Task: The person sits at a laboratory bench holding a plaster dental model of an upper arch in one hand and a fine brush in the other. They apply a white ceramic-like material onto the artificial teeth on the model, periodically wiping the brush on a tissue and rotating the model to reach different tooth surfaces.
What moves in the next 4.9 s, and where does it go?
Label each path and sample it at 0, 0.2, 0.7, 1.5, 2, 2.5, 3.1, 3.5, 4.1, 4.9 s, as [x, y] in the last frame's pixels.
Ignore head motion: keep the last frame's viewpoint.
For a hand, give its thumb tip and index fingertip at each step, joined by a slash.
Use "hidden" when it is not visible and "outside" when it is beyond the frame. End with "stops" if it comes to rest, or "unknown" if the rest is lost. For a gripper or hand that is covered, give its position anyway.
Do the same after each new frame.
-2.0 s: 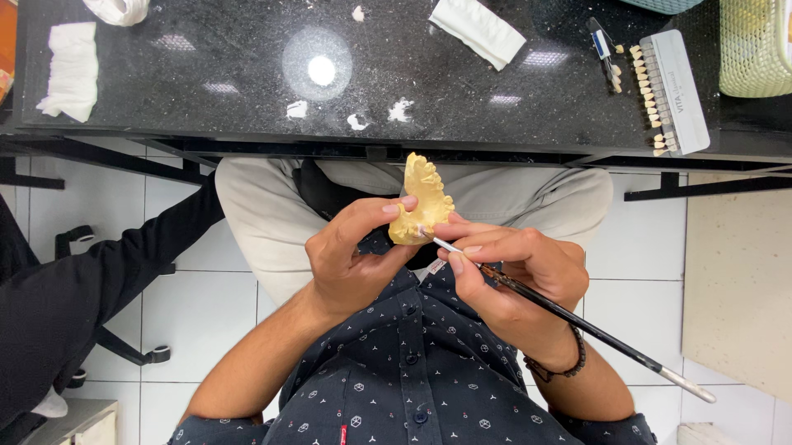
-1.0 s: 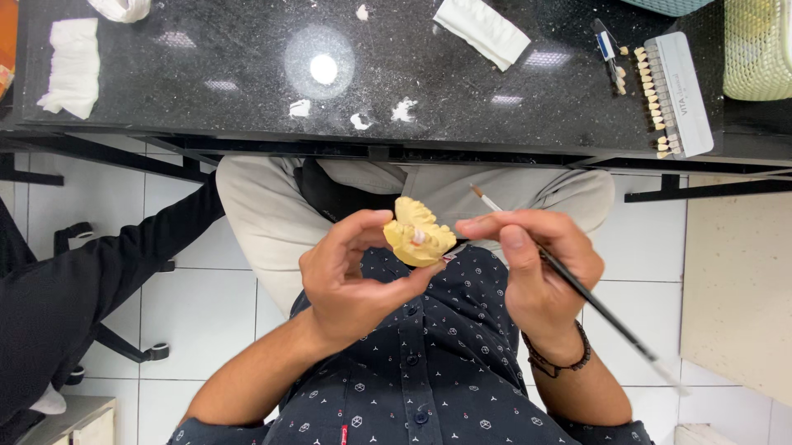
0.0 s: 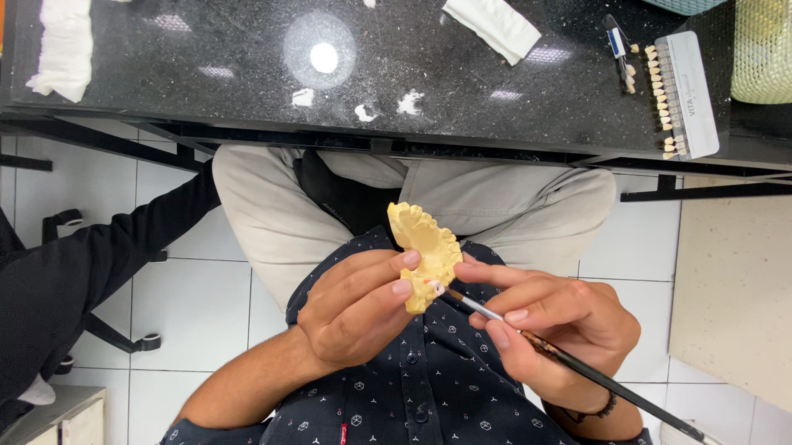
fine black-handled brush: [577, 366] [572, 373] [566, 376] [564, 377] [563, 376] [563, 376] [562, 376] [578, 369] [589, 341] [547, 320]
left hand: [430, 289]/[401, 277] [424, 289]/[399, 281] [419, 286]/[402, 286] [418, 285]/[401, 288] [413, 285]/[400, 289] [416, 287]/[400, 289] [416, 286]/[400, 288] [436, 296]/[396, 274] [435, 293]/[381, 228] [434, 278]/[393, 204]
right hand: [498, 316]/[515, 311] [496, 321]/[512, 320] [489, 323]/[505, 322] [488, 325]/[506, 322] [486, 326]/[504, 322] [487, 326]/[505, 323] [486, 325]/[503, 321] [511, 316]/[531, 310] [524, 282]/[528, 272] [456, 263]/[476, 246]

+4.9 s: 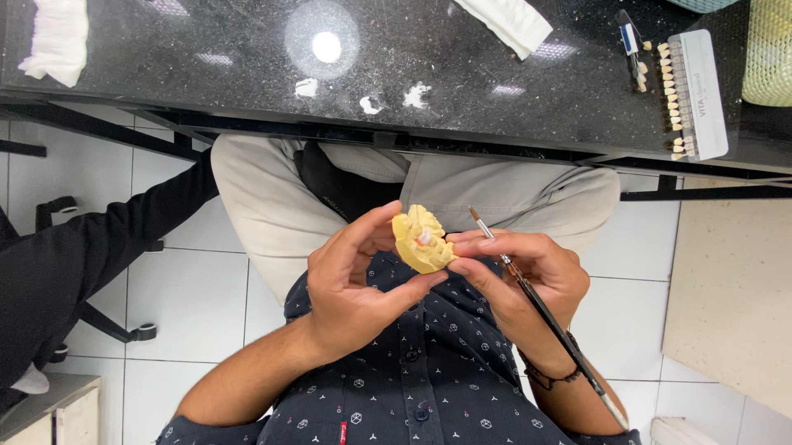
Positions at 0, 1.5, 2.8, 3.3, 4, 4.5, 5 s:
yellow plaster dental model: [422, 240] [400, 298] [408, 312] [373, 268] [363, 262] [379, 269] [409, 288]
fine black-handled brush: [549, 320] [579, 354] [518, 386] [559, 201] [593, 53] [614, 198] [528, 351]
left hand: [436, 276]/[397, 199] [361, 308]/[425, 240] [387, 362]/[425, 256] [346, 297]/[384, 215] [332, 285]/[375, 208] [347, 293]/[392, 212] [404, 343]/[390, 231]
right hand: [459, 261]/[480, 244] [518, 302]/[527, 291] [465, 348]/[493, 339] unknown

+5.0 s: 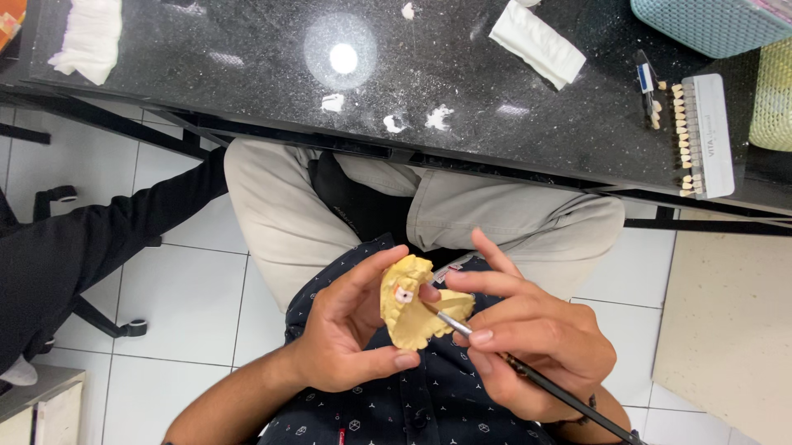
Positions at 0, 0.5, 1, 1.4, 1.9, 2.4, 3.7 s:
yellow plaster dental model: [418, 304] [425, 314] [412, 357] [409, 356] [408, 360] stops
fine black-handled brush: [538, 377] [556, 391] [559, 397] [552, 398] [535, 414] stops
left hand: [410, 359]/[403, 246] [424, 370]/[410, 263] [386, 410]/[439, 294] [384, 411]/[434, 298] [378, 411]/[441, 297] [381, 415]/[437, 300] [376, 416]/[436, 304]
right hand: [473, 337]/[482, 332] [479, 352]/[497, 347] [480, 368]/[487, 353] [471, 361]/[488, 356] [471, 382]/[492, 370] [465, 376]/[489, 371] [463, 380]/[481, 372]

